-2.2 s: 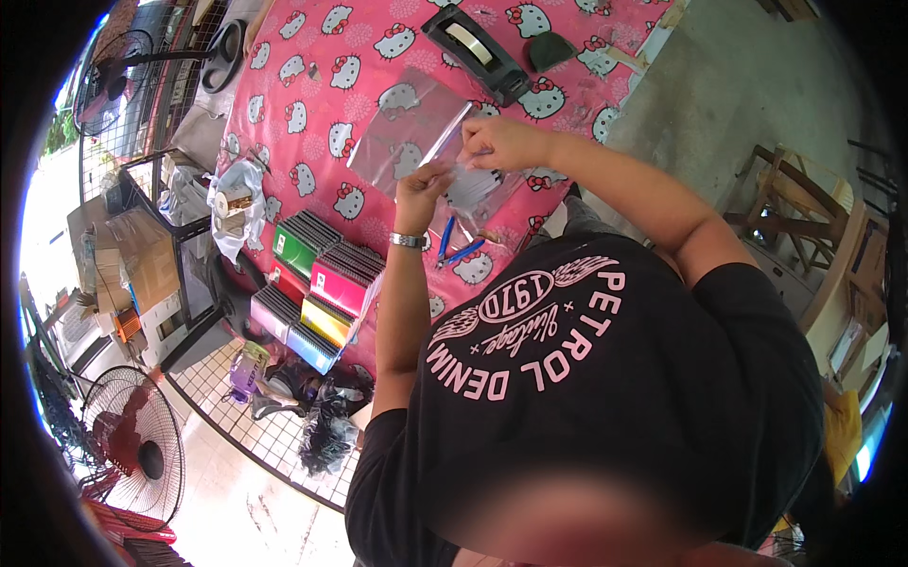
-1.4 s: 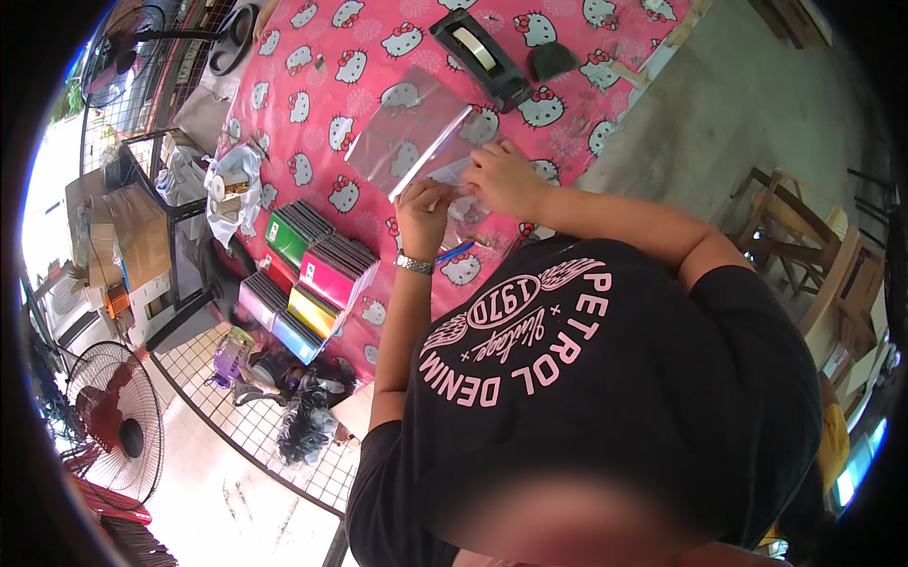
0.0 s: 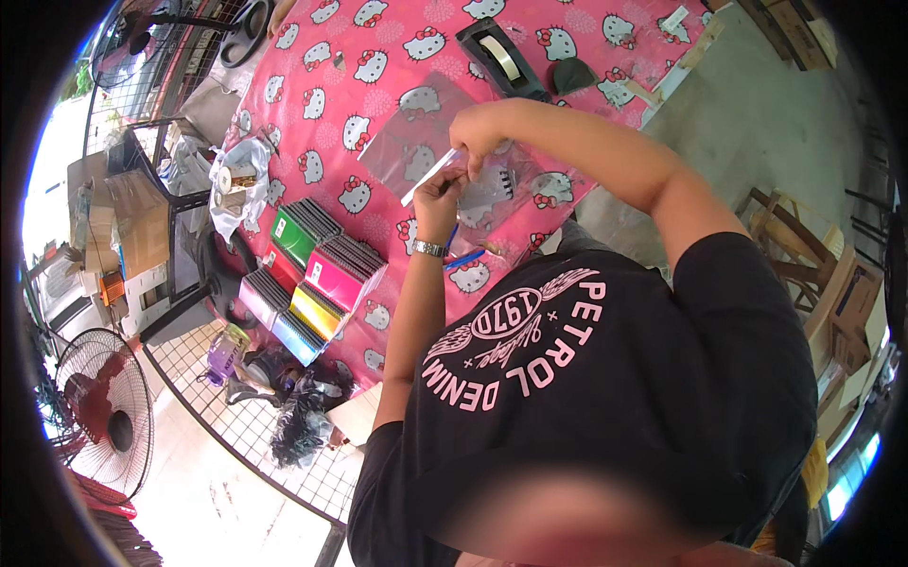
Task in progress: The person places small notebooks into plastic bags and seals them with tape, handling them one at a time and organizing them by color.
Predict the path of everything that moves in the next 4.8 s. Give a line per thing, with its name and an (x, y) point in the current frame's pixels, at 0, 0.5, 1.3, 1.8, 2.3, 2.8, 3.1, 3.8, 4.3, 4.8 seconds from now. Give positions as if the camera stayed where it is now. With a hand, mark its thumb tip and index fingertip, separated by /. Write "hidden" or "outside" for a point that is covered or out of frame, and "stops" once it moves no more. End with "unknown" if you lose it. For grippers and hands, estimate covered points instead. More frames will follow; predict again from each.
plastic-wrapped notebook pack: (485, 191) (484, 191) outside stops
red spiral notebook: (282, 269) (282, 269) (282, 269) (282, 269) (282, 269) (286, 268) (278, 266) (205, 313) (247, 315) (281, 324)
purple spiral notebook: (258, 302) (258, 302) (258, 302) (258, 302) (258, 302) (263, 299) (270, 289) (267, 292) (277, 314) hidden
left hand: (460, 180)/(464, 172) (454, 184)/(456, 174) (475, 221)/(477, 217) (456, 250)/(442, 238) (474, 248)/(458, 232) (269, 307)/(263, 309) (278, 299)/(267, 301) (270, 296)/(271, 262) (258, 324)/(259, 319) (242, 301)/(239, 292)
right hand: (470, 176)/(482, 150) (511, 209)/(484, 167) outside (523, 90)/(511, 65) (412, 133)/(408, 122) (283, 244)/(292, 240) (285, 244)/(287, 232) (210, 297)/(200, 301) (241, 315)/(232, 308) (240, 316)/(242, 315)

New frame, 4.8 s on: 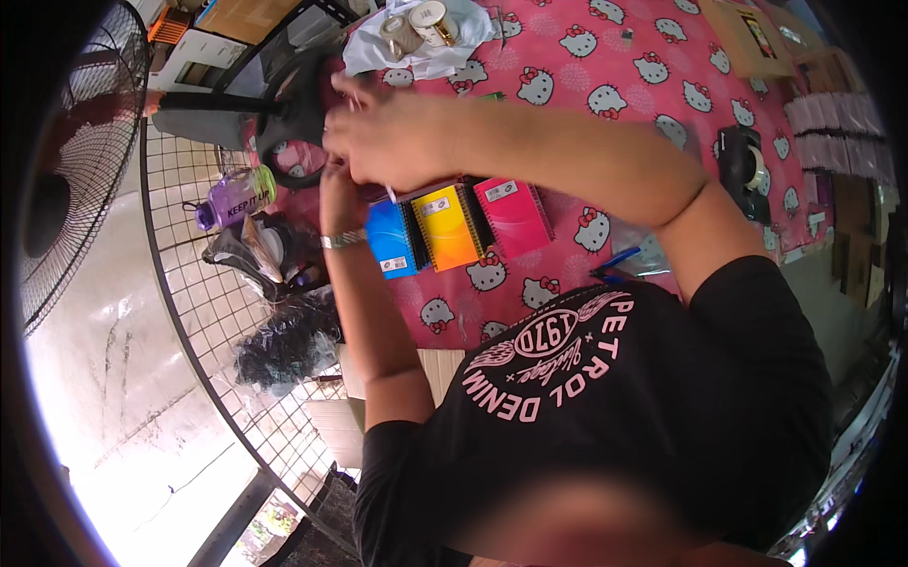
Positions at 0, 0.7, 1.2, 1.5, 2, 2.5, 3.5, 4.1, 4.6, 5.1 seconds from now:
stack of assorted spiral notebooks: hidden (452, 273) (526, 296) (528, 309) (505, 313) (472, 316) (500, 319) (619, 242) (651, 232) (650, 233)
red spiral notebook: (386, 210) (451, 271) (512, 282) (548, 288) hidden hidden hidden hidden hidden hidden
green spiral notebook: (477, 131) (475, 128) (526, 292) (524, 316) (513, 309) (510, 319) (533, 348) hidden hidden hidden
pink spiral notebook: (514, 215) (514, 215) (514, 215) (506, 206) (469, 290) (462, 316) hidden hidden hidden hidden
yellow spiral notebook: (447, 227) (447, 227) (447, 227) (447, 227) (447, 227) (442, 233) (492, 317) hidden hidden hidden
blue spiral notebook: (390, 238) (390, 238) (390, 238) (390, 238) (390, 238) (390, 238) (390, 256) (614, 241) hidden hidden
left hand: (359, 147)/(360, 133) (431, 285)/(448, 264) (440, 297)/(491, 265) (510, 301)/(514, 282) (438, 324)/(466, 289) (446, 321)/(456, 302) (471, 325)/(484, 306) (610, 241)/(605, 220) (641, 254)/(636, 212) (645, 252)/(638, 215)
right hand: (381, 164)/(378, 164) (489, 128)/(508, 110) (519, 294)/(486, 298) (517, 201)/(533, 177) (476, 287)/(469, 251) (422, 228)/(398, 221) (368, 238)/(363, 238) (636, 264)/(639, 201) (656, 251)/(672, 214) (668, 259)/(675, 211)

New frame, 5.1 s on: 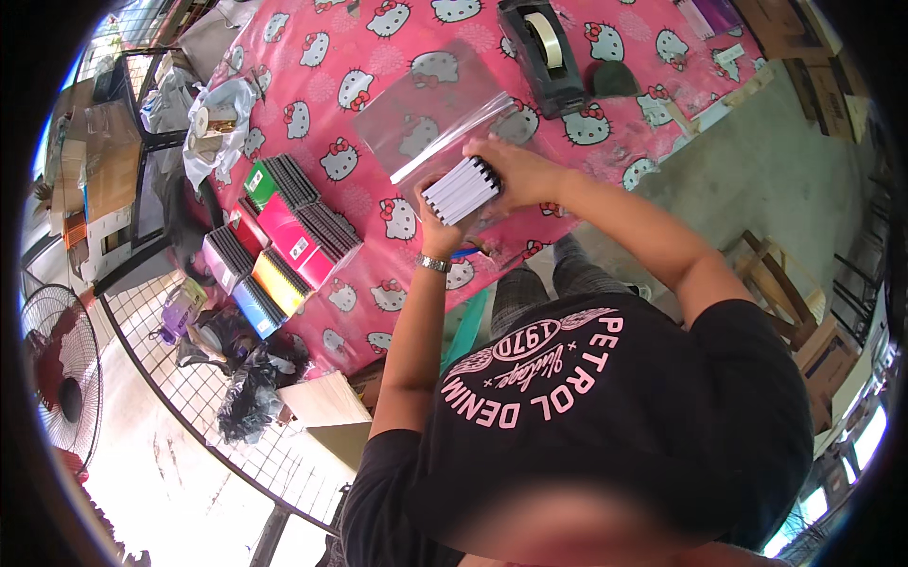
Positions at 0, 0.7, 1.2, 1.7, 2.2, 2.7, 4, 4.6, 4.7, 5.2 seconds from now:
stack of assorted spiral notebooks: (461, 190) (453, 175) (444, 141) (436, 144) (447, 136) stops
left hand: (479, 208)/(444, 176) (462, 200)/(442, 163) (440, 164)/(401, 140) (435, 176)/(406, 150) (412, 156)/(421, 153) (413, 156)/(418, 147) (442, 244)/(428, 223) (417, 210)/(419, 200) (398, 198)/(396, 187) (488, 189)/(465, 148)
right hand: (491, 209)/(470, 152) (457, 199)/(464, 148) (454, 112)/(484, 131) (440, 105)/(479, 123) (471, 106)/(476, 116) (469, 100)/(476, 116) (469, 207)/(470, 201) (519, 151)/(516, 145) (505, 120)/(496, 110) (473, 79)/(472, 76)

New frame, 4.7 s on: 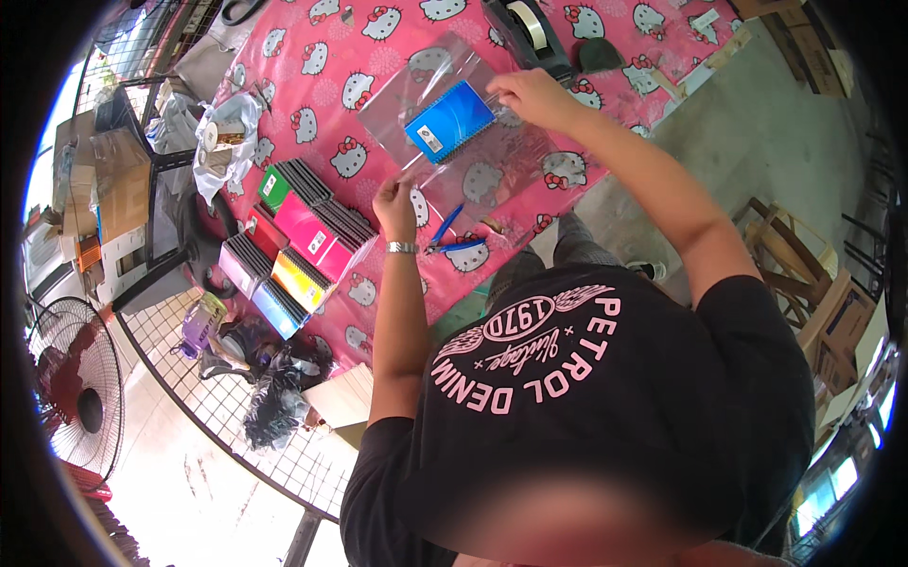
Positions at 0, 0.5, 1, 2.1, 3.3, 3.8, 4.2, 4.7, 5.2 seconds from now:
left hand: (411, 187)/(408, 176) (496, 170)/(471, 133) (497, 168)/(468, 131) (437, 151)/(422, 122) (438, 133)/(429, 119) (456, 147)/(435, 119) (458, 150)/(444, 126) (465, 152)/(448, 121) (450, 164)/(436, 134)
right hand: (504, 102)/(495, 94) (470, 70)/(469, 68) (421, 76)/(419, 69) (450, 126)/(445, 118) (497, 130)/(496, 111) (563, 82)/(563, 86) (458, 125)/(464, 124) (465, 120)/(461, 101) (428, 106)/(446, 100)

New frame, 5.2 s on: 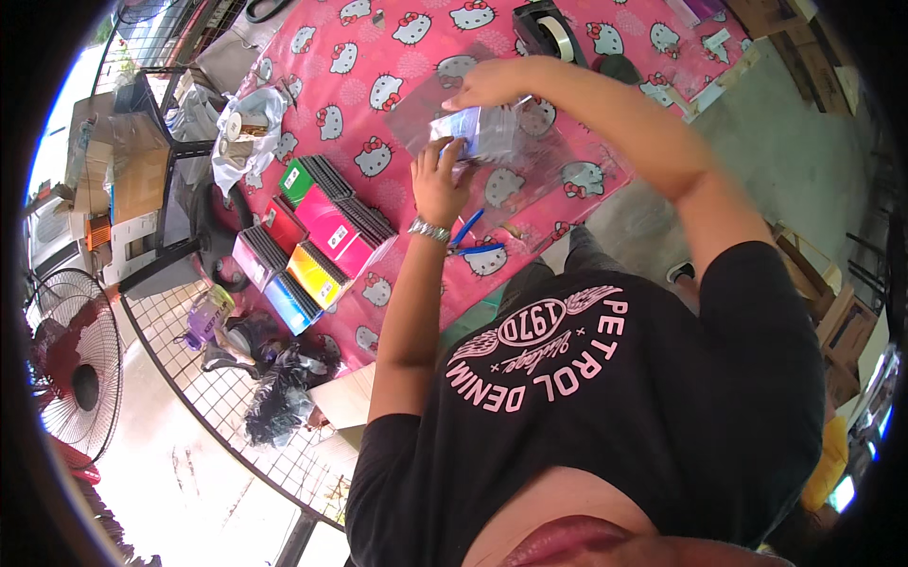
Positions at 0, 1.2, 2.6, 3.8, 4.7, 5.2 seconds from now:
stack of assorted spiral notebooks: (475, 135) (506, 177) (499, 163) (493, 173) (499, 169) (499, 181)
clear plastic bag: (478, 135) (507, 174) (499, 163) (493, 173) (499, 169) (496, 176)
left hand: (472, 168)/(461, 137) (489, 194)/(497, 172) (485, 166)/(475, 150) (490, 192)/(465, 163) (430, 169)/(457, 145) (478, 175)/(488, 156)
right hand: (455, 110)/(472, 106) (534, 181)/(519, 167) (485, 152)/(495, 141) (517, 186)/(495, 131) (536, 122)/(507, 124) (512, 167)/(500, 153)

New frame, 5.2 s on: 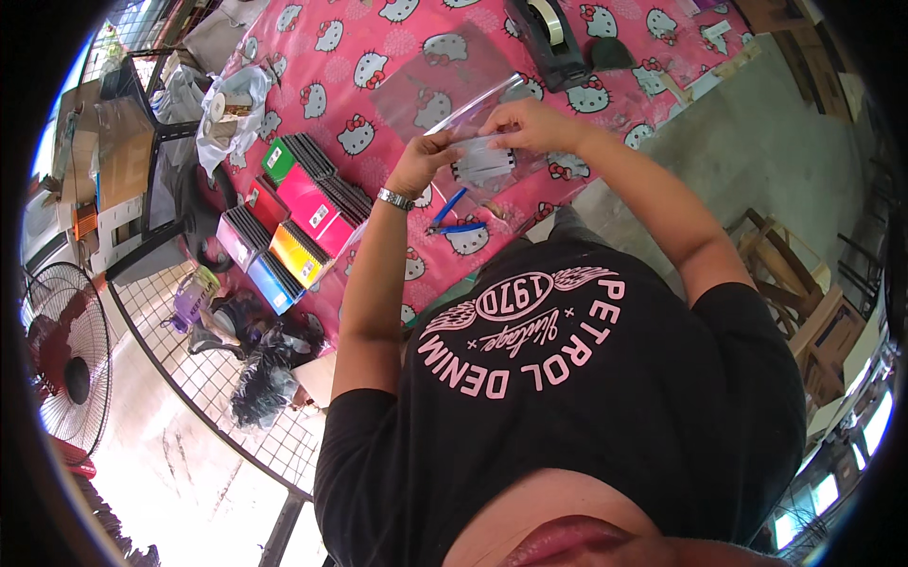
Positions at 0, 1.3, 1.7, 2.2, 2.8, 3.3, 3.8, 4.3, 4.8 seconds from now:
stack of assorted spiral notebooks: (482, 160) (485, 153) (482, 155) (487, 156) (533, 109) outside outside stops
clear plastic bag: (480, 156) (485, 153) (482, 155) (487, 156) (533, 109) outside outside stops
red spiral notebook: (264, 207) (264, 207) (264, 207) (264, 207) (264, 207) (264, 207) (264, 207) (266, 201) (232, 201)
left hand: (461, 154)/(472, 135) (464, 160)/(457, 153) (457, 160)/(453, 140) (461, 151)/(462, 138) (469, 96)/(467, 83) (460, 137)/(465, 132) (357, 220)/(360, 212) (241, 252)/(235, 252) (254, 244)/(244, 244)
right hand: (496, 147)/(484, 132) (518, 96)/(524, 92) (575, 85)/(574, 86) (472, 152)/(481, 119) (559, 121)/(565, 73) outside/(718, 5) outside (265, 193)/(271, 184) (231, 207)/(234, 195)

